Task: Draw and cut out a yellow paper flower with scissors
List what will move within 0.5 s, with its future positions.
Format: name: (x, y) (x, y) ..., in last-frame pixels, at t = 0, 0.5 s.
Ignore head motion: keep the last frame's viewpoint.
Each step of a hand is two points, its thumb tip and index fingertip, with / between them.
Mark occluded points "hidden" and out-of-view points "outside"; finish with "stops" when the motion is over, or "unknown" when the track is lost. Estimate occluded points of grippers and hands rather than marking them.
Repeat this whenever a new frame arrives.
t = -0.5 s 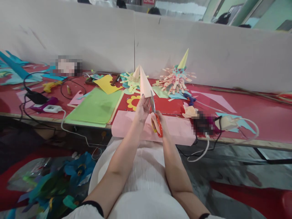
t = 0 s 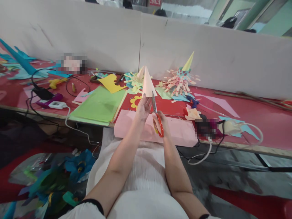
pale pink paper cone: (148, 85) (139, 82)
left hand: (145, 95)/(147, 91) (137, 93)/(138, 89)

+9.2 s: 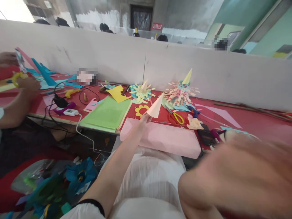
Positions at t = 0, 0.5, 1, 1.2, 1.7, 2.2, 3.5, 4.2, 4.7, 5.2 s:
left hand: (150, 113)/(151, 109) (150, 111)/(150, 107) (151, 111)/(150, 107) (150, 110)/(150, 107) (150, 110)/(150, 108) (152, 110)/(152, 110) (155, 111)/(154, 115) stops

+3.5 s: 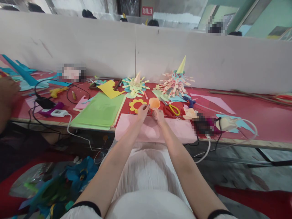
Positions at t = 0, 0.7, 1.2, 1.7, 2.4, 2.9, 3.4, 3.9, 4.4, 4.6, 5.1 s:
left hand: (149, 105)/(149, 109) (151, 106)/(152, 107) (150, 107)/(151, 107) (149, 106)/(150, 107) (150, 106)/(151, 107) (150, 106)/(149, 106) stops
right hand: (152, 106)/(157, 115) (156, 105)/(157, 107) unknown

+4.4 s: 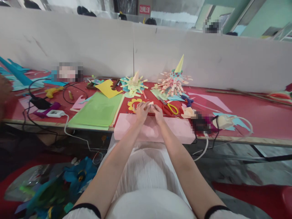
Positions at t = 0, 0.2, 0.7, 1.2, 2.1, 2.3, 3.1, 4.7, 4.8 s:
right hand: (151, 106)/(150, 106) (155, 104)/(155, 104) (155, 104)/(154, 103) (160, 102)/(154, 104) (155, 104)/(156, 106) (155, 104)/(156, 106) (158, 102)/(154, 104) (154, 104)/(153, 106) (154, 104)/(153, 105)

